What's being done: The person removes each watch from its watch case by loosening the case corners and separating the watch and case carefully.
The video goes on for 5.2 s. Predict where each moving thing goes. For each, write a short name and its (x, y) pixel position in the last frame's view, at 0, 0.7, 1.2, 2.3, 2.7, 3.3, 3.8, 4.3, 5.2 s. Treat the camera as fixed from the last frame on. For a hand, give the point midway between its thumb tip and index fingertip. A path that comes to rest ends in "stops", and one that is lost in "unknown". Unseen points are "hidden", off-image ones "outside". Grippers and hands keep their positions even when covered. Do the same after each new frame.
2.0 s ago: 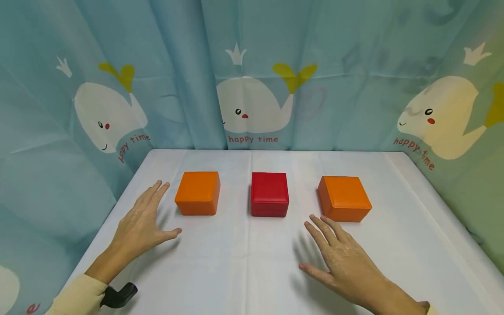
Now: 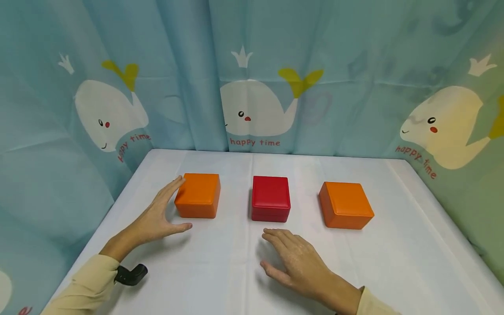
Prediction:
right hand: (261, 250) (248, 246) (235, 237) (218, 222) (214, 213) (211, 205) (209, 205) (210, 206) (210, 211)

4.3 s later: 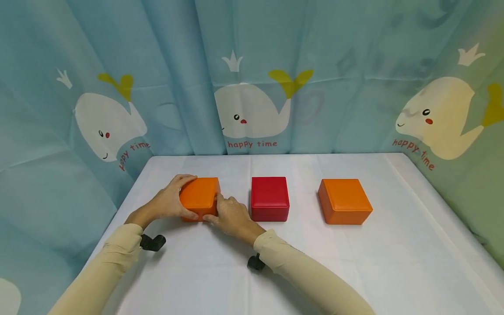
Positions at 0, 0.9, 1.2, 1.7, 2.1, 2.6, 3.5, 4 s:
orange watch case: (200, 199) (200, 198) (200, 198) (199, 197) (199, 196) (199, 194) (199, 188) (200, 187)
left hand: (197, 197) (197, 192) (196, 192) (196, 189) (196, 185) (196, 181) (195, 163) (197, 158)

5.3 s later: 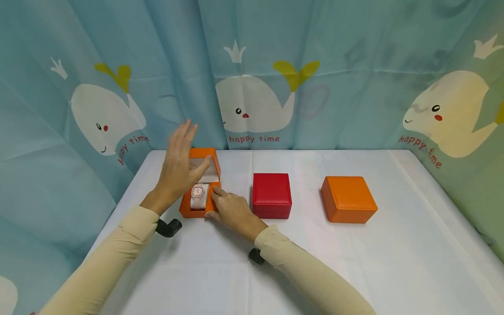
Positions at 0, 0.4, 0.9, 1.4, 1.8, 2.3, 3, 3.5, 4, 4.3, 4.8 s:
left hand: (202, 141) (209, 159) (210, 181) (206, 191) (202, 193) stops

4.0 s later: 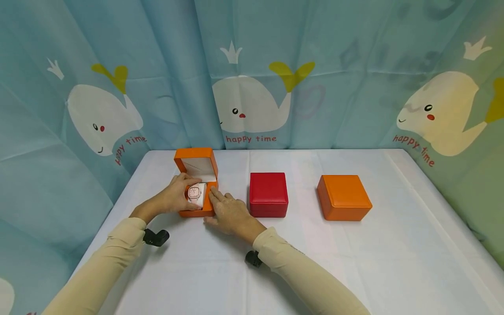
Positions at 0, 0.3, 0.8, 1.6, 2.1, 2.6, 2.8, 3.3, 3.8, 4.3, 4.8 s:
pink wristwatch: (194, 193) (193, 194) (192, 194) (188, 187) (189, 189) (188, 192) (188, 193) (187, 195) (189, 206) (194, 212) (202, 227)
white watch cushion: (199, 194) (200, 193) (199, 192) (196, 183) (197, 185) (196, 188) (196, 189) (196, 191) (199, 203) (201, 214) (208, 229)
left hand: (200, 195) (200, 195) (199, 194) (195, 184) (195, 186) (195, 189) (194, 190) (195, 192) (199, 204) (202, 214) (211, 228)
right hand: (206, 206) (206, 207) (206, 207) (206, 207) (209, 212) (210, 210) (210, 212) (210, 212) (212, 214) (213, 213) (212, 223)

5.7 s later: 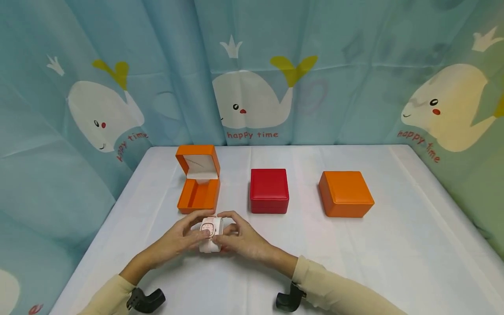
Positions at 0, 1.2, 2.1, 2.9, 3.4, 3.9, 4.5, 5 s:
pink wristwatch: (207, 230) (204, 236) (205, 239) (203, 241) (202, 243) (203, 246) (198, 243) (197, 244)
white watch cushion: (214, 234) (213, 241) (213, 242) (213, 243) (212, 246) (214, 248) (217, 246) (218, 246)
left hand: (212, 224) (211, 230) (211, 228) (209, 228) (208, 232) (209, 234) (202, 231) (201, 231)
right hand: (214, 230) (214, 236) (216, 237) (215, 238) (214, 241) (217, 245) (222, 243) (223, 242)

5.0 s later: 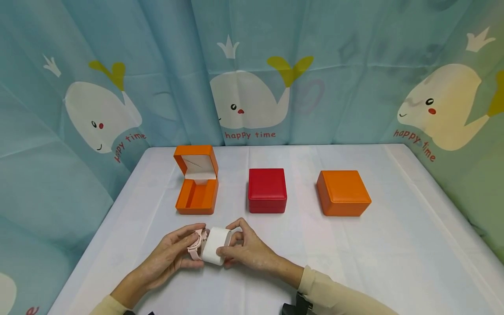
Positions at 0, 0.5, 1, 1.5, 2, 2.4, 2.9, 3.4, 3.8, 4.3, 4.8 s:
pink wristwatch: (195, 244) (189, 253) (187, 254) (182, 249) (181, 246) (182, 244) (183, 245) (183, 248) (180, 252) stops
white watch cushion: (217, 246) (215, 249) (214, 249) (214, 251) (214, 252) (213, 254) (211, 256) (207, 248) (201, 239) (196, 235) (195, 228)
left hand: (200, 231) (201, 239) (197, 236) (191, 232) (189, 230) (185, 232) (186, 233) (187, 228) (202, 245) (201, 241) (199, 235)
right hand: (221, 242) (221, 243) (220, 244) (220, 244) (220, 245) (219, 247) (217, 248) (212, 242) (207, 233) (203, 229) (205, 219)

